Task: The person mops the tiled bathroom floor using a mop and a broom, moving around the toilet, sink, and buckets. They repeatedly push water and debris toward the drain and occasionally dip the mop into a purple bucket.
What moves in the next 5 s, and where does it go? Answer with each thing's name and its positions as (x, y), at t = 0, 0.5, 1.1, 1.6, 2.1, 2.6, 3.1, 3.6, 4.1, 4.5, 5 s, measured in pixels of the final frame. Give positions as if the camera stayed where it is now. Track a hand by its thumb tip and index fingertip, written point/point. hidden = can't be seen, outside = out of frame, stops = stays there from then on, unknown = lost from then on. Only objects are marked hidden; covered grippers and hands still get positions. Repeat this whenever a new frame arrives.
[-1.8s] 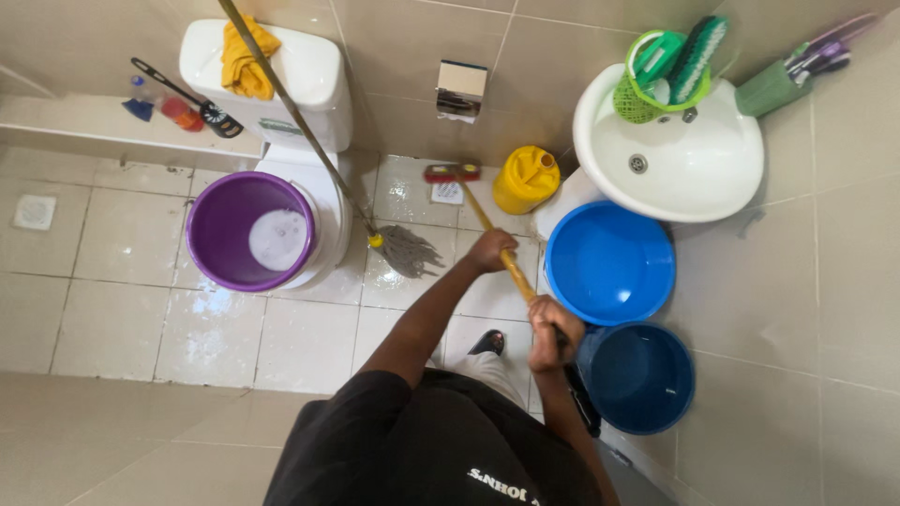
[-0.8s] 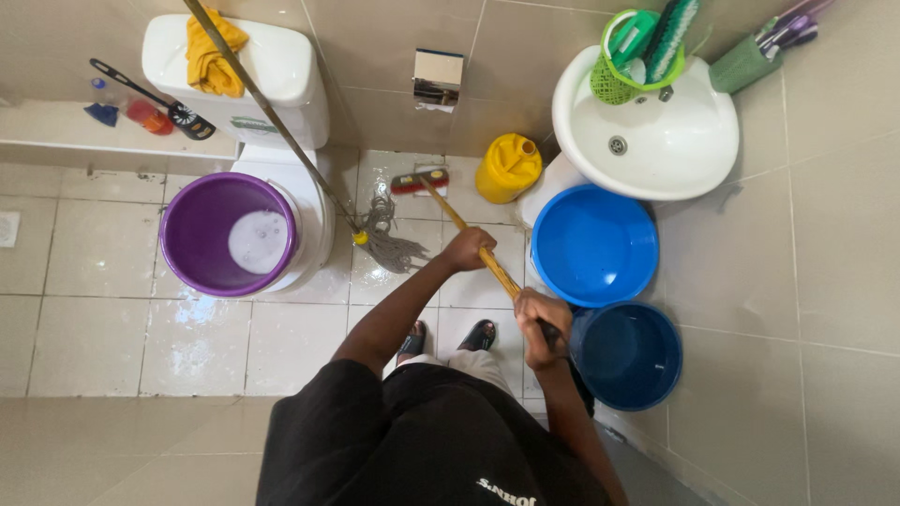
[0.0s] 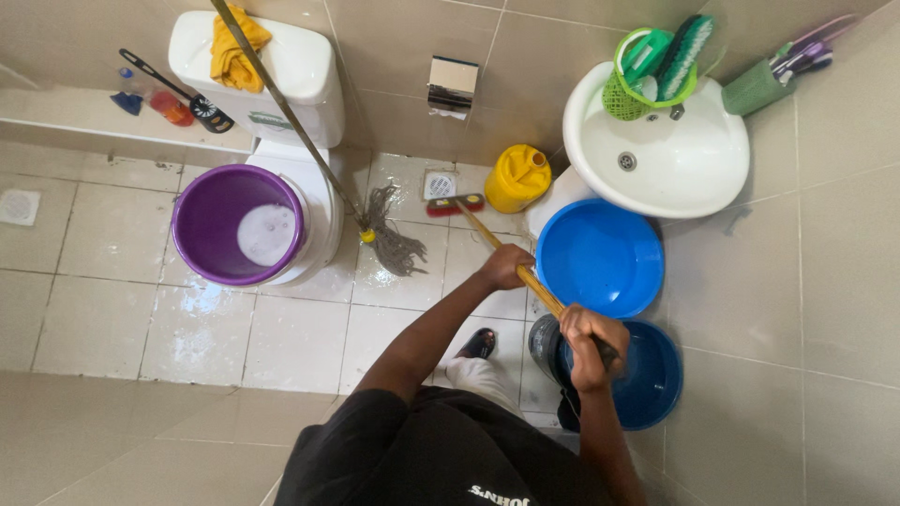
red broom with wooden handle: (508, 257) (470, 244) (510, 261) (512, 268) (514, 270) (503, 233) (452, 227) (520, 209) (431, 201) (521, 213) (493, 225)
left hand: (528, 278)/(520, 271) (485, 257)/(477, 256) (517, 278)/(507, 273) (517, 281)/(507, 276) (520, 276)/(508, 275) (509, 241)/(501, 237) (460, 236)/(460, 230) (530, 230)/(519, 221) (438, 211)/(432, 204) (532, 232)/(523, 228) (502, 239)/(489, 237)
right hand: (577, 334)/(583, 348) (516, 336)/(532, 342) (545, 362)/(564, 366) (573, 366)/(590, 372) (586, 360)/(602, 365) (567, 304)/(577, 308) (528, 289)/(532, 292) (582, 273)/(588, 283) (493, 251)/(503, 253) (585, 282)/(591, 290) (561, 288)/(577, 294)

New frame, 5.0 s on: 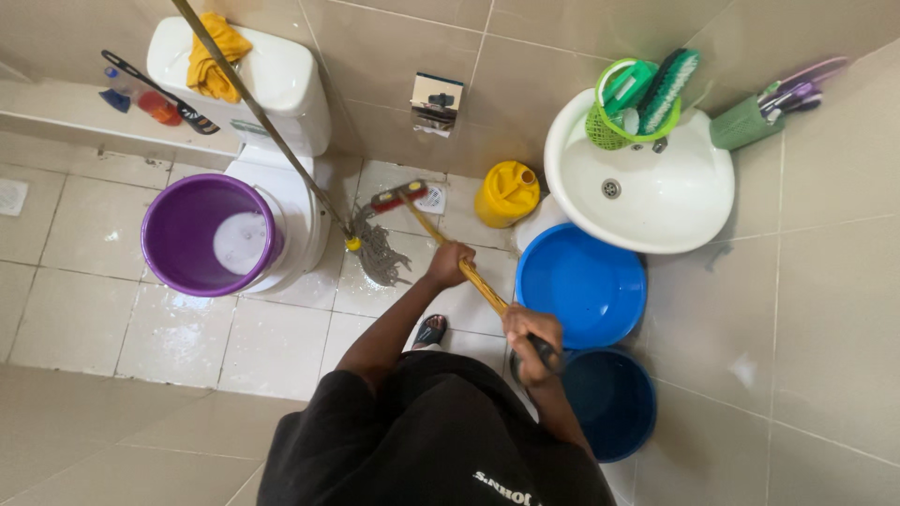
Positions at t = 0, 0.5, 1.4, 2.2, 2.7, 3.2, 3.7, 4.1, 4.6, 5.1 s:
red broom with wooden handle: (457, 257) (460, 253) (471, 255) (456, 254) (483, 245) (462, 248) (458, 244) (472, 251) (477, 262) (475, 270)
left hand: (474, 266)/(462, 263) (480, 260)/(467, 256) (485, 268)/(475, 260) (466, 270)/(461, 260) (495, 264)/(488, 254) (474, 264)/(470, 258) (473, 261)/(464, 254) (483, 269)/(474, 259) (486, 278)/(485, 270) (486, 287)/(477, 278)
right hand: (508, 337)/(524, 344) (515, 318)/(532, 330) (503, 348)/(523, 358) (535, 332)/(541, 344) (546, 321)/(550, 334) (555, 319)/(558, 332) (525, 326)/(532, 334) (532, 339)/(539, 346) (564, 340)/(565, 351) (549, 359)/(553, 366)

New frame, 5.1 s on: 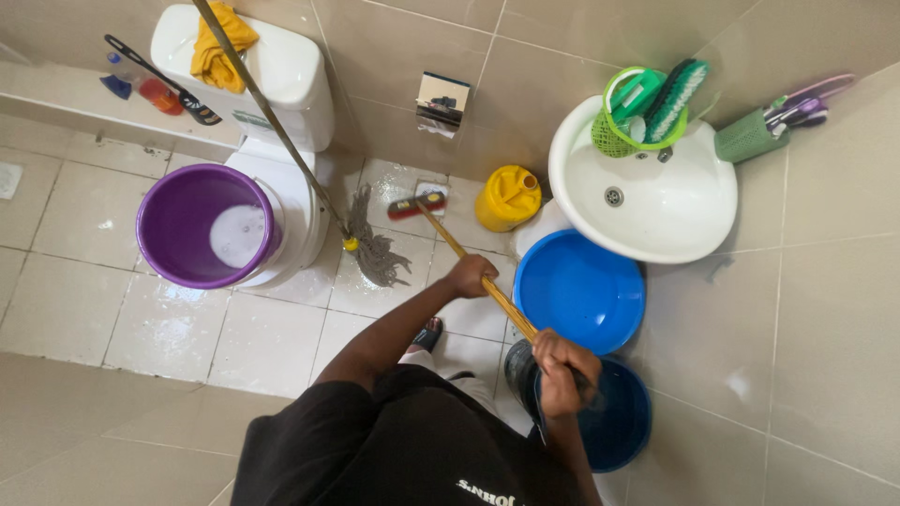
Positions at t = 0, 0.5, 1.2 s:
red broom with wooden handle: (480, 273) (486, 273) (225, 337)
left hand: (489, 291)/(480, 281) (503, 284)/(496, 277) (233, 301)/(248, 325)
right hand: (554, 367)/(558, 374) (562, 349)/(571, 361) (564, 328)/(530, 318)

